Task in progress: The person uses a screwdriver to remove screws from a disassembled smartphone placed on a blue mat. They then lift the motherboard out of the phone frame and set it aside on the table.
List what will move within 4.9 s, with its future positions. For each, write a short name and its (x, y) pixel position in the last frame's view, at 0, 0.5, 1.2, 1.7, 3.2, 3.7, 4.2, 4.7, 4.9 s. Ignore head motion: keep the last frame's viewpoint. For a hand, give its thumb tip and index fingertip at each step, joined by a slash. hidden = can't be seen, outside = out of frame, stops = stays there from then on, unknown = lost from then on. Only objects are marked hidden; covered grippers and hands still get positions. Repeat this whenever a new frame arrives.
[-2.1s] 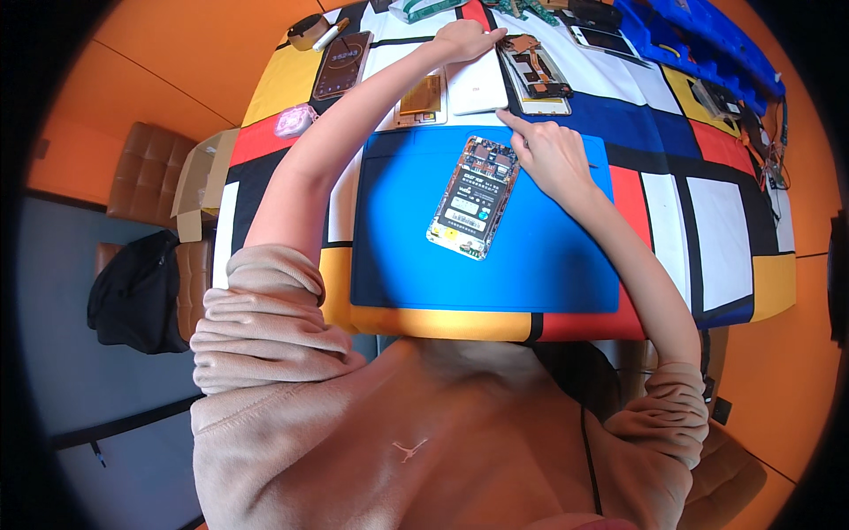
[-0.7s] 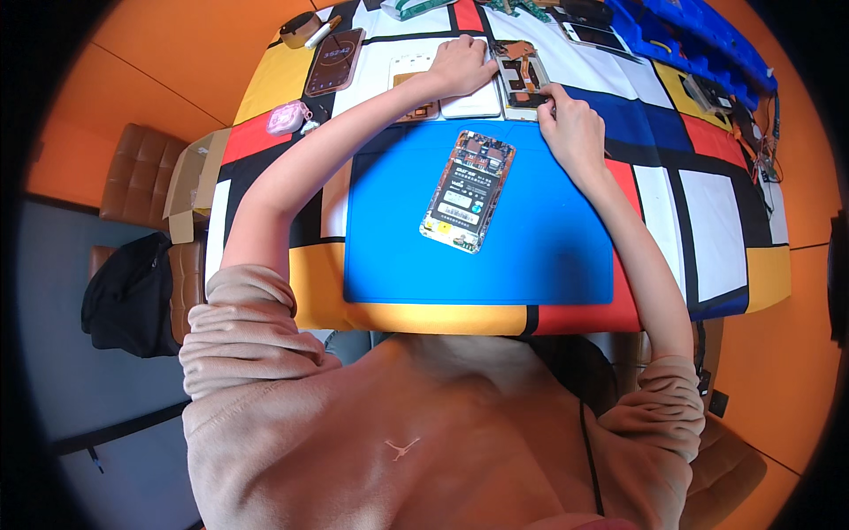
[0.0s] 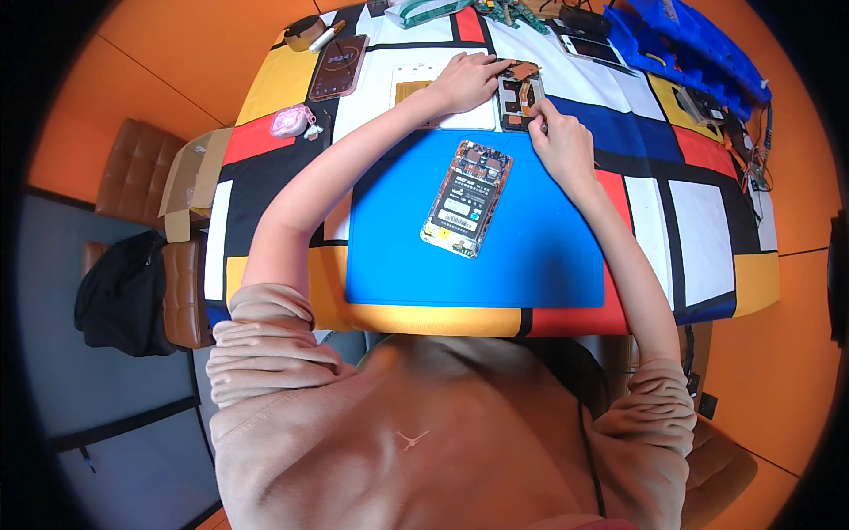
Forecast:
left hand: (493, 78)/(508, 56) (440, 202)/(448, 212) unknown

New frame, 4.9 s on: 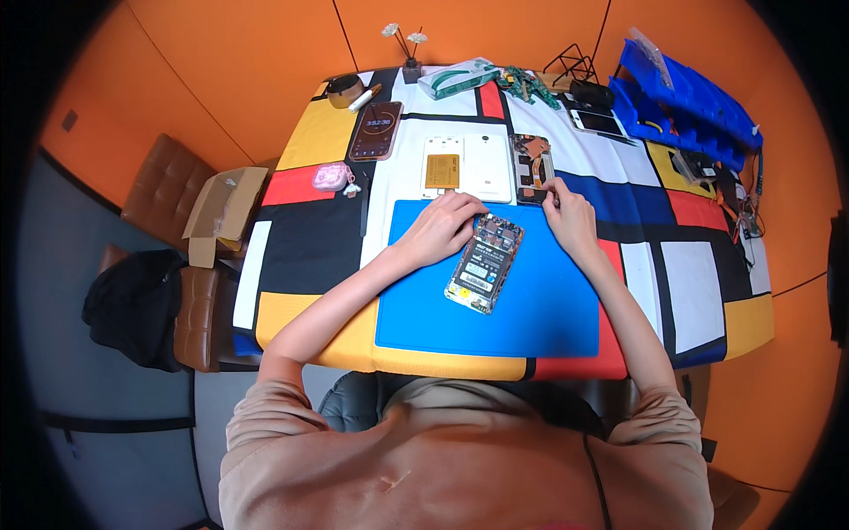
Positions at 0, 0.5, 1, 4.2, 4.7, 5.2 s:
left hand: (471, 223)/(483, 211) (478, 218)/(487, 206) (476, 211)/(483, 198) (450, 478)/(471, 470) (486, 229)/(490, 229) (478, 245)/(493, 205)
right hand: (548, 193)/(547, 189) (554, 188)/(553, 182) (557, 178)/(556, 171) unknown

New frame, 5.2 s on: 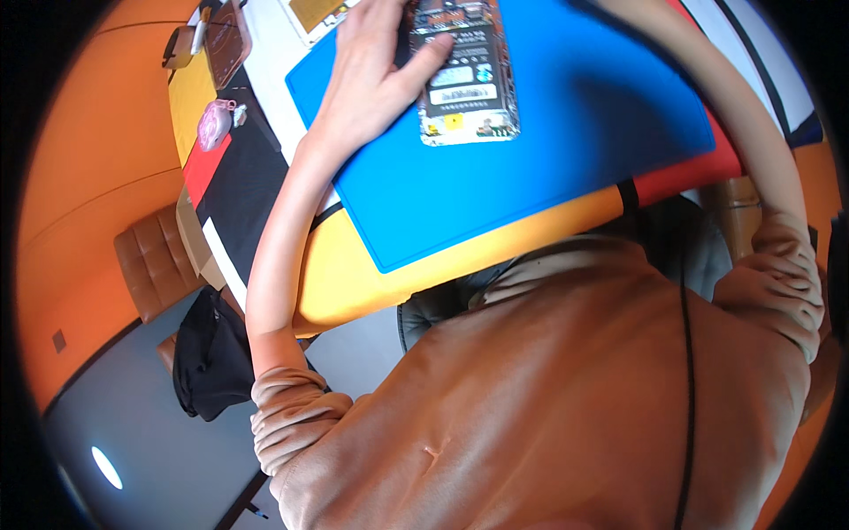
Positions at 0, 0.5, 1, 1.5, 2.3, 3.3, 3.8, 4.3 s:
opened smartphone with black battery: (463, 64) (475, 120) (485, 146) (493, 145) (494, 138) (473, 132) stops
small metal screwdriver: hidden outside outside outside hidden outside (522, 25) (461, 35)
left hand: (434, 46)/outside (427, 49)/(422, 33) (470, 94)/(464, 53) (478, 81)/(469, 54) (482, 75)/(462, 56) (438, 47)/(445, 34) outside unknown

